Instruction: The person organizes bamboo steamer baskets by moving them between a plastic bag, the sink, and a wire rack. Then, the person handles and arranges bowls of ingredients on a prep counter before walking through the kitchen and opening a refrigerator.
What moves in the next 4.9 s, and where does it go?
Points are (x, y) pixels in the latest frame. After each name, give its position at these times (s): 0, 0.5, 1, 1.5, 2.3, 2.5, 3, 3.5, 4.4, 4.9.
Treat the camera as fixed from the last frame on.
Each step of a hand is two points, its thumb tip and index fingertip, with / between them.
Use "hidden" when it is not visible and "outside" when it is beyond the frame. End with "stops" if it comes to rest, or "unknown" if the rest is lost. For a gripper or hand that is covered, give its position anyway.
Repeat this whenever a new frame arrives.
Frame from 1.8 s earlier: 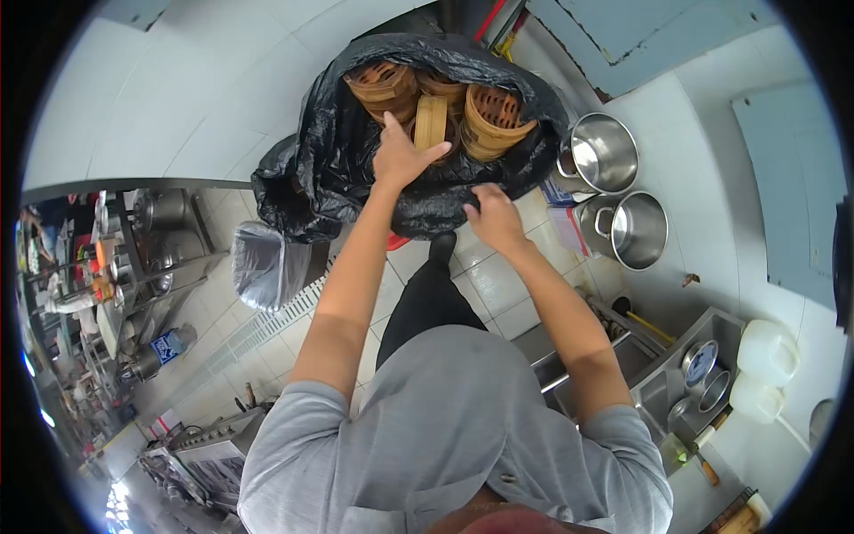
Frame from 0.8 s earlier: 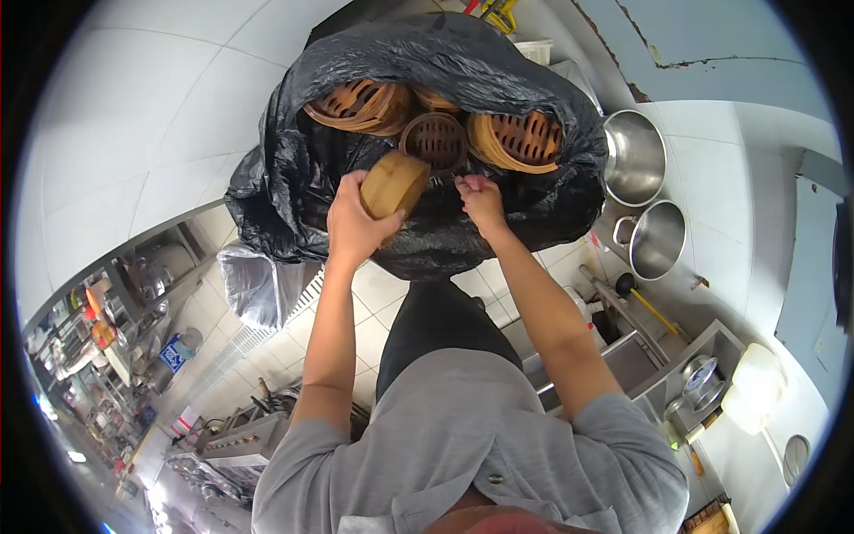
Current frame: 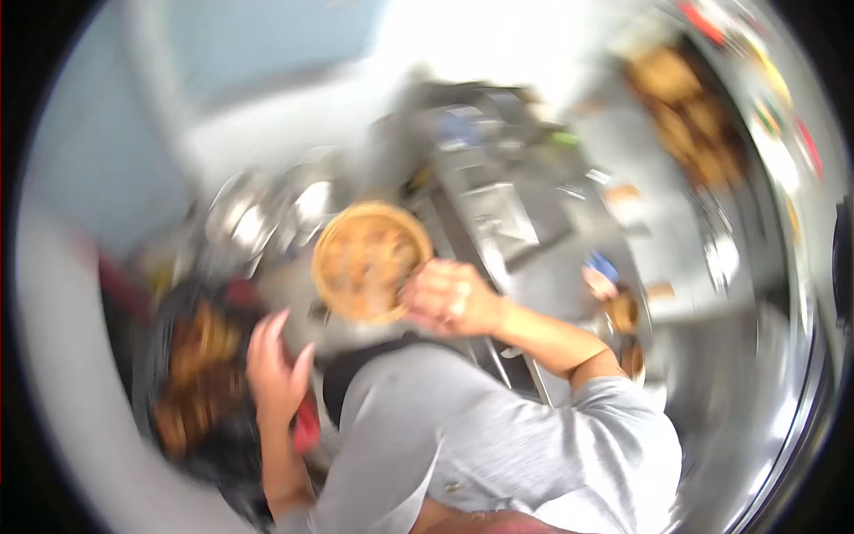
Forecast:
pale bamboo steamer basket: (372, 262) (808, 276) (807, 217) (803, 212) (806, 219) (808, 215) hidden hidden hidden hidden
stack of three tan and brown bamboo steamers: (179, 414) (179, 414) (179, 414) (179, 414) (179, 414) (179, 414) (179, 414) (179, 414) (282, 350) (305, 382)
left hand: (304, 349)/(286, 316) (561, 295)/(572, 268) (563, 296)/(568, 276) (544, 298)/(544, 278) (568, 298)/(569, 280) (559, 294)/(561, 275) (541, 297)/(529, 278) (420, 355)/(411, 350) (272, 378)/(270, 370) (283, 401)/(275, 389)
right hand: (412, 313)/(411, 301) (795, 295)/(806, 294) (807, 218)/(808, 218) (802, 211)/(801, 222) (797, 216)/(805, 227) (796, 222)/(799, 226) (770, 216)/(778, 203) (489, 285)/(472, 276) (288, 316)/(285, 324) (294, 335)/(287, 340)

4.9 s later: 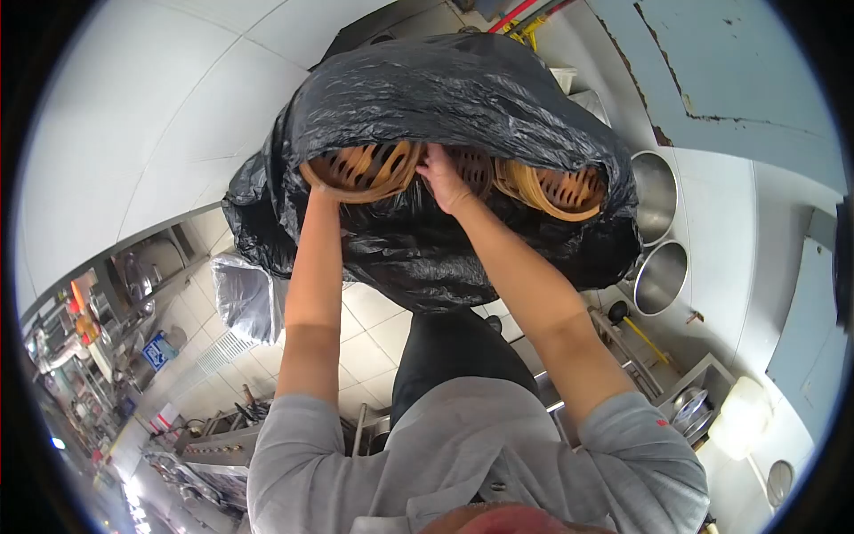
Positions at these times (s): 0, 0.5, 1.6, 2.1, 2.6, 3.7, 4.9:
stack of three tan and brown bamboo steamers: (363, 167) (330, 274) outside outside outside hidden hidden
stack of two bamboo steamers: hidden (387, 222) outside outside stops
left hand: (327, 140)/(343, 127) (297, 234)/(312, 218) (553, 516)/(542, 500) outside/(577, 514) outside unknown
right hand: (426, 135)/(418, 129) (423, 241)/(424, 208) outside/(510, 528) outside outside unknown

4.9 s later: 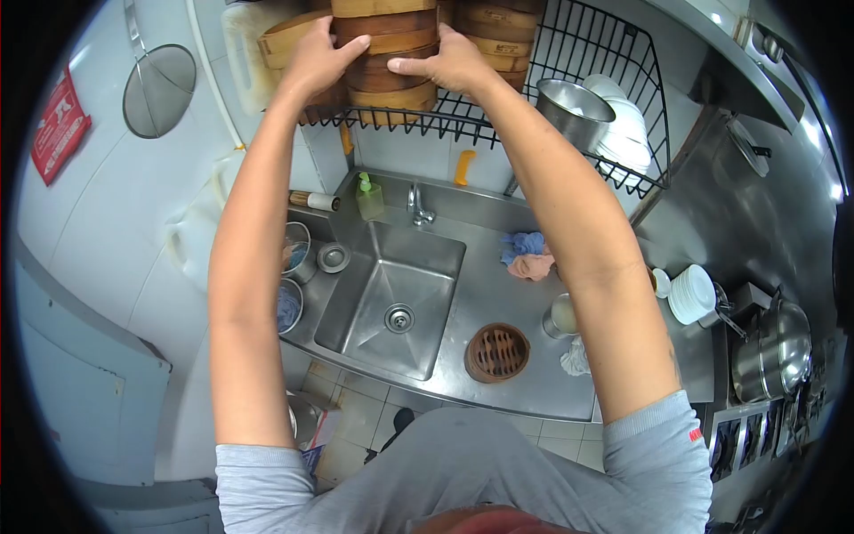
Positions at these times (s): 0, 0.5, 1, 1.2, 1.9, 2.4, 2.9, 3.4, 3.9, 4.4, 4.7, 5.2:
stack of two bamboo steamers: (498, 352) (498, 352) (499, 310) (513, 116) (486, 78) hidden hidden hidden hidden hidden hidden (479, 95)
left hand: (365, 36)/(332, 19) (468, 358)/(455, 336) (480, 338)/(465, 282) (472, 153)/(449, 107) (473, 68)/(434, 56) (454, 332)/(422, 315) outside outside outside outside outside outside
right hand: (393, 70)/(421, 37) (524, 376)/(540, 342) (503, 343)/(546, 288) (517, 184)/(580, 96) (502, 108)/(533, 54) (474, 276)/(462, 252) outside/(380, 530) outside outside outside outside outside

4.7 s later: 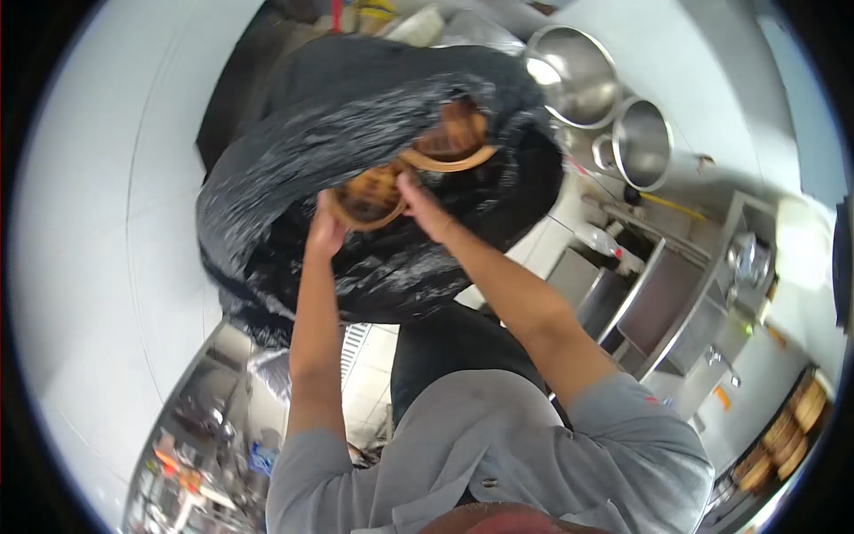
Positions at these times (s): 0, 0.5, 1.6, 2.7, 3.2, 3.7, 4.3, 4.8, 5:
tan bamboo steamer basket: (368, 195) (574, 362) (650, 452) hidden hidden hidden hidden hidden hidden
dark brown bamboo steamer basket: (501, 248) (627, 327) (639, 459) (721, 514) (760, 490) stops
tan bamboo steamer basket: hidden (639, 315) hidden (639, 431) stops
left hand: (322, 186)/(342, 182) (503, 352)/(531, 303) (649, 449)/(655, 447) unknown
right hand: (399, 180)/(395, 173) (584, 435)/(665, 350) (638, 461)/(642, 471) (710, 524)/(706, 531) (759, 497)/(750, 504) (759, 488)/(751, 504) (757, 490)/(751, 502) (688, 480)/(693, 486) (624, 440)/(636, 444)

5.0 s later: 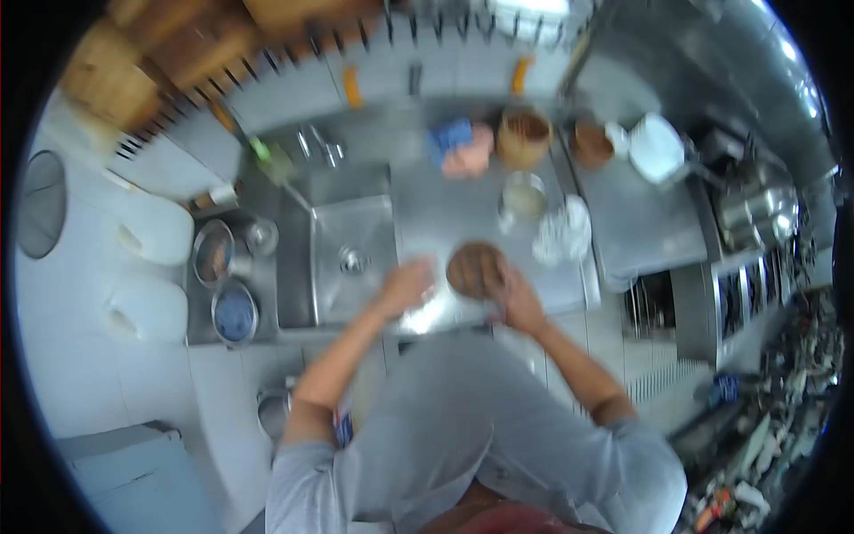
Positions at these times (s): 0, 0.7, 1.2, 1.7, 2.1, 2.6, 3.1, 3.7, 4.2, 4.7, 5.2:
tan bamboo steamer basket: (476, 270) (493, 25) outside outside outside stops
large black plastic bag: hidden hidden hidden hidden hidden hidden hidden outside outside (408, 528) (402, 532)
left hand: (437, 287)/(434, 265) (395, 302)/(389, 280) (372, 330)/(367, 312) (364, 331)/(356, 311) (361, 342)/(348, 322) (364, 344)/(351, 328) (380, 327)/(375, 309) (513, 389)/(518, 385) outside outside outside/(413, 531)
right hand: (491, 314)/(489, 285) (603, 130)/(626, 63) unknown

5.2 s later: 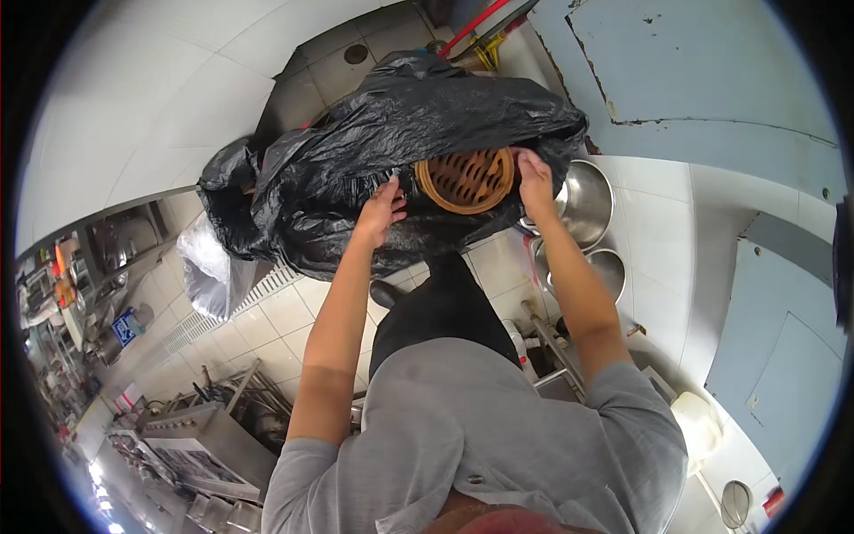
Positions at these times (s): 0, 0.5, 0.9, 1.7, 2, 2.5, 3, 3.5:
stack of golden bamboo steamers: (466, 178) (466, 196) (472, 206) (406, 246) (293, 380) (351, 522) (447, 519) outside
left hand: (393, 177)/(397, 183) (416, 167)/(420, 169) (418, 169)/(422, 171) (309, 274)/(352, 248) (265, 455)/(275, 407) outside/(377, 524) (460, 524)/(449, 510) outside/(465, 527)
right hand: (515, 162)/(510, 156) (498, 156)/(494, 151) (503, 172)/(492, 168) (427, 208)/(413, 209) (291, 318)/(285, 321) (334, 506)/(340, 503) (419, 525)/(427, 515) (431, 529)/outside

